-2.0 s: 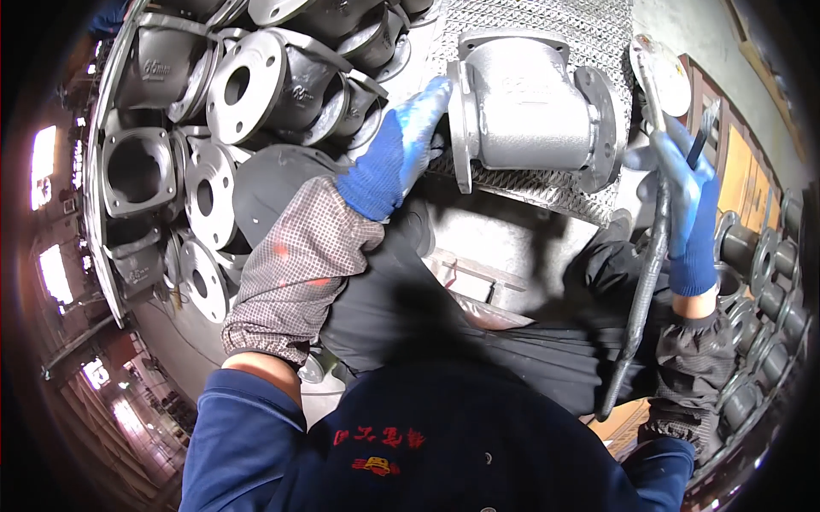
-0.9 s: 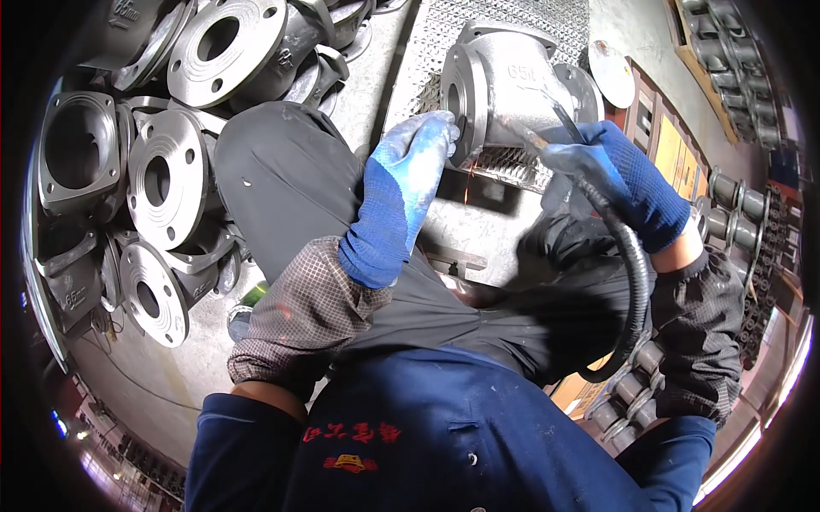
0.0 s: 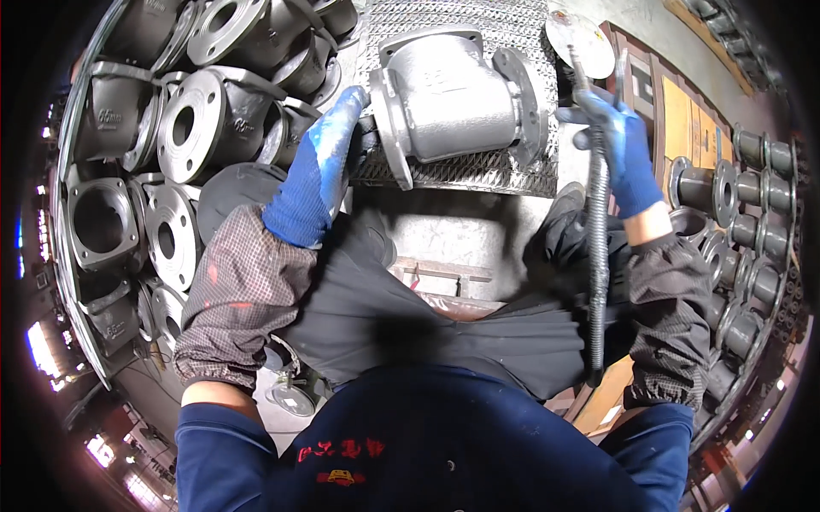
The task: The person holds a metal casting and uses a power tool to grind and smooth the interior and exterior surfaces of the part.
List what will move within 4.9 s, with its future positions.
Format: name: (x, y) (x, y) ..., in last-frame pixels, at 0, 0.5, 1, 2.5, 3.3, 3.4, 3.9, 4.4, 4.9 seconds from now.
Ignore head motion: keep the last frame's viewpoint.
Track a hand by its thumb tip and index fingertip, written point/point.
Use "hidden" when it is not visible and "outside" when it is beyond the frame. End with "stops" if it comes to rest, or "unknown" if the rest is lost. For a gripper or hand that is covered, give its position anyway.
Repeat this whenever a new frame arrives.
grey flanged metal valve casting: (451, 105) (442, 102) (442, 100) (407, 121) (415, 119) (422, 117) (428, 121) (423, 114) (431, 115)
pneumatic die grinder with hose: (587, 100) (580, 107) (520, 181) (514, 117) (472, 153) (414, 203) (382, 184) (381, 193) (392, 195)
flat metal chisel: (620, 82) (620, 117) (536, 197) hidden (528, 176) (468, 198) (428, 172) (430, 185) (445, 178)
left hand: (347, 101)/(378, 101) (363, 82)/(379, 73) (366, 73)/(380, 67) (308, 58)/(332, 54) (344, 86)/(345, 60) (354, 86)/(353, 59) (353, 87)/(353, 56) (339, 72)/(344, 52) (356, 63)/(362, 44)
right hand: (578, 87)/(571, 88) (573, 124)/(569, 101) (518, 198)/(518, 178) (503, 88)/(481, 90) (476, 177)/(470, 141) (427, 223)/(418, 192) (388, 215)/(374, 191) (389, 222)/(376, 198) (401, 211)/(380, 204)

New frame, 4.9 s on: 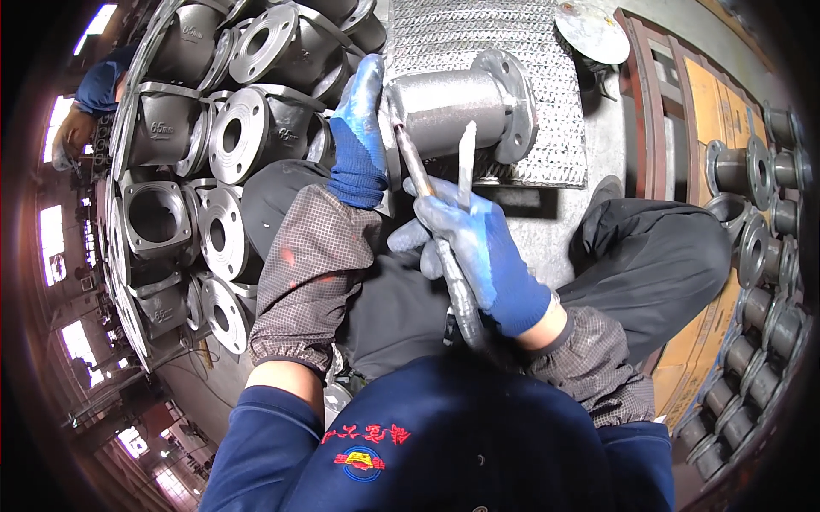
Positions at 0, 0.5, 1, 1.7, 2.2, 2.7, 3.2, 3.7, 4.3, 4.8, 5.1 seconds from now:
grey flanged metal valve casting: (454, 110) (447, 112) (463, 111) (437, 146) (443, 115) (439, 114) (459, 118) (507, 117) (536, 124) (489, 138) (463, 139)
pneumatic die grinder with hose: (419, 179) (565, 128) (548, 125) (537, 96) (536, 77) (530, 81) (553, 103) (601, 111) (621, 111) (576, 84) (545, 78)
flat metal chisel: (466, 163) (603, 105) (567, 101) (543, 50) (549, 40) (552, 55) (577, 85) (629, 100) (652, 106) (620, 80) (580, 72)
left hand: (380, 69)/(386, 53) (371, 69)/(374, 52) (394, 90)/(395, 50) (348, 84)/(373, 77) (351, 61)/(372, 54) (350, 71)/(369, 70) (382, 73)/(386, 59) (498, 62)/(451, 41) (574, 184)/(595, 152) (409, 69)/(446, 72) (365, 77)/(404, 78)
right hand: (424, 191)/(411, 190) (566, 140)/(553, 133) (540, 101)/(535, 100) (517, 73)/(499, 69) (525, 52)/(508, 57) (523, 71)/(513, 81) (552, 101)/(538, 107) (598, 112)/(584, 115) (621, 122)/(605, 117) (579, 111)/(558, 93) (535, 92)/(523, 92)

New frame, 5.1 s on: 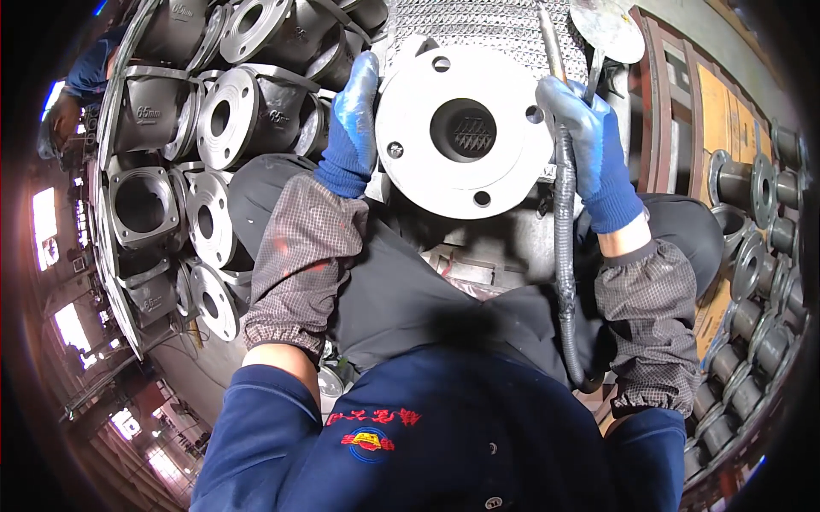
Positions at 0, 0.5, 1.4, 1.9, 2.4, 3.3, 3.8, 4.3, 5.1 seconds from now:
grey flanged metal valve casting: (464, 131) (461, 135) (512, 131) (503, 113) (469, 110) (476, 110) stops
pneumatic die grinder with hose: (557, 74) (598, 62) (615, 123) (592, 108) (573, 86) (470, 84) (465, 82) (471, 85) (474, 74)
flat metal chisel: (596, 72) (626, 53) (646, 131) (614, 116) (600, 75) (451, 67) (444, 65) (445, 72) (458, 53)
left hand: (362, 60)/(403, 61) (358, 79)/(399, 76) (440, 103)/(452, 92) (432, 76)/(442, 62) (394, 97)/(398, 69) (400, 103)/(406, 75) (397, 103)/(402, 72) (400, 105)/(401, 77) (401, 102)/(404, 70)
right hand: (546, 88)/(532, 86) (580, 65)/(572, 73) (610, 135)/(600, 132) (589, 109)/(576, 116) (569, 87)/(570, 85) (479, 64)/(484, 64) (480, 62)/(486, 64) (481, 68)/(489, 68) (490, 68)/(501, 70)

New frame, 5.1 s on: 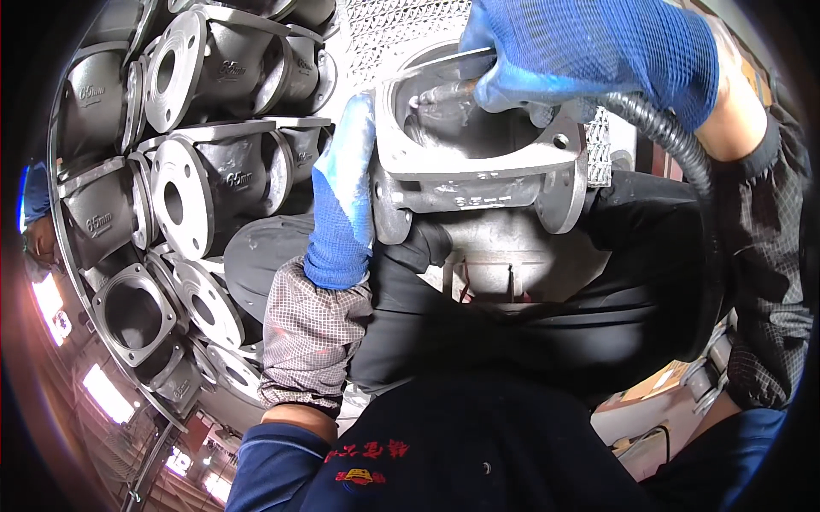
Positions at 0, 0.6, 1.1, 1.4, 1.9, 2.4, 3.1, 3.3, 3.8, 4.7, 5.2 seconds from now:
grey flanged metal valve casting: (479, 133) (478, 134) (476, 135) (479, 135) (476, 134) (476, 136) (481, 137) (480, 138) (476, 141) (476, 135) (461, 137)
pneumatic die grinder with hose: (471, 91) (466, 104) (473, 113) (479, 114) (474, 110) (464, 111) (475, 105) (484, 125) (476, 133) (589, 34) (507, 92)
flat metal chisel: (443, 63) (430, 83) (425, 98) (423, 101) (429, 85) (437, 85) (452, 77) (428, 119) (422, 131) (669, 2) (531, 56)
left hand: (380, 141)/(373, 96) (383, 144)/(373, 97) (382, 144)/(367, 99) (380, 142)/(370, 99) (381, 141)/(376, 101) (390, 149)/(377, 109) (379, 152)/(368, 108) (381, 160)/(367, 119) (376, 155)/(364, 113) (383, 147)/(376, 105) (364, 142)/(367, 108)
right hand: (494, 83)/(505, 77) (474, 91)/(490, 84) (464, 104)/(484, 92) (467, 102)/(479, 82) (475, 106)/(489, 91) (473, 106)/(484, 94) (484, 104)/(495, 71) (476, 119)/(478, 101) (469, 127)/(477, 107) (618, 61)/(607, 39) (538, 103)/(524, 80)

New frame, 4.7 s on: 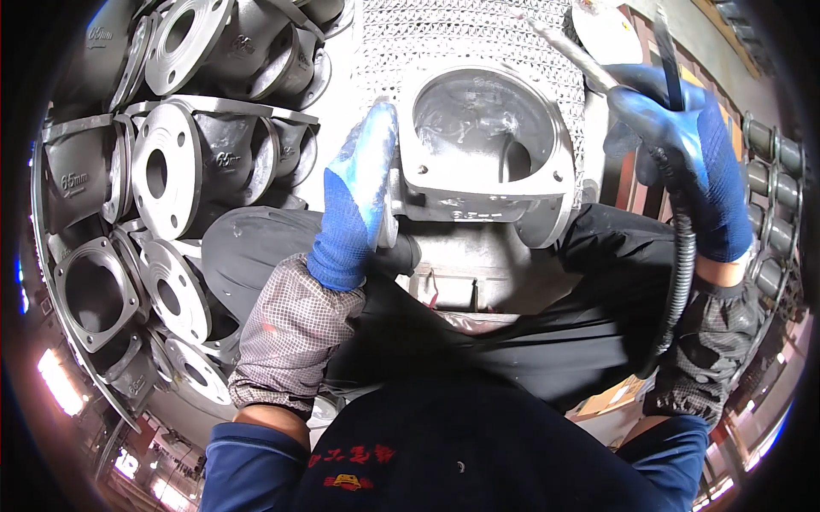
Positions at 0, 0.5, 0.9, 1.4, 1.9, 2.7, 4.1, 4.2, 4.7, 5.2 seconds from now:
grey flanged metal valve casting: (479, 148) (465, 148) (471, 151) (482, 149) (472, 140) (483, 141) (429, 124) stops
pneumatic die grinder with hose: (597, 77) (519, 114) (484, 111) (611, 69) (561, 123) (556, 150) (534, 128) (535, 130) (538, 155) (511, 171)
flat metal chisel: (669, 61) (545, 87) (460, 83) (677, 58) (604, 107) (588, 125) (554, 96) (554, 95) (566, 174) (527, 172)
left hand: (391, 148)/(390, 106) (377, 138)/(380, 108) (378, 147)/(375, 109) (394, 138)/(398, 108) (390, 116)/(385, 81) (466, 152)/(396, 96) (324, 91)/(345, 70) (317, 96)/(340, 78) (317, 82)/(341, 71) (309, 89)/(337, 78)
right hand: (619, 103)/(609, 83) (547, 127)/(532, 107) (498, 106)/(494, 92) (625, 103)/(606, 67) (560, 124)/(557, 114) (550, 146)/(543, 138) (527, 96)/(513, 95) (527, 93)/(512, 90) (536, 184)/(536, 134) (507, 205)/(507, 158)

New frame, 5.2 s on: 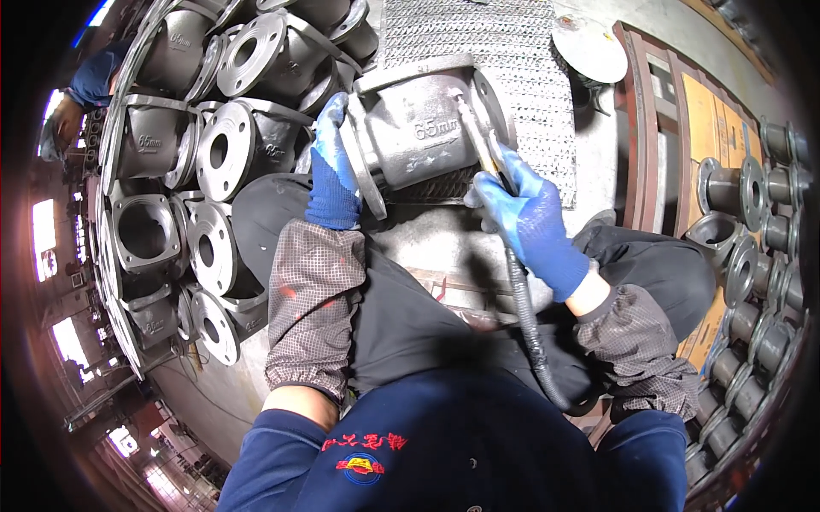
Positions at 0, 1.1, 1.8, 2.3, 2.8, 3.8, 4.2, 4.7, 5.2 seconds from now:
grey flanged metal valve casting: (423, 128) (456, 149) (480, 151) (461, 130) (461, 142) stops
pneumatic die grinder with hose: (486, 156) (557, 159) (584, 125) (555, 116) (581, 113) (532, 173) (534, 197) (533, 186) (534, 174)
flat metal chisel: (500, 156) (570, 110) (571, 95) (572, 85) (613, 104) (568, 180) (568, 210) (568, 200) (569, 183)
left hand: (336, 97)/(358, 92) (368, 92)/(401, 88) (364, 78)/(392, 70) (367, 84)/(394, 85) (368, 102)/(398, 99) (372, 100)/(401, 100) (367, 98)/(399, 98) (364, 104)/(396, 101) (366, 104)/(394, 99)
right hand: (479, 181)/(487, 149) (539, 136)/(529, 135) (577, 99)/(552, 98) (545, 96)/(536, 91) (578, 112)/(579, 100) (535, 190)/(532, 165) (534, 210)/(539, 185) (533, 207)/(538, 181) (534, 189)/(540, 165)

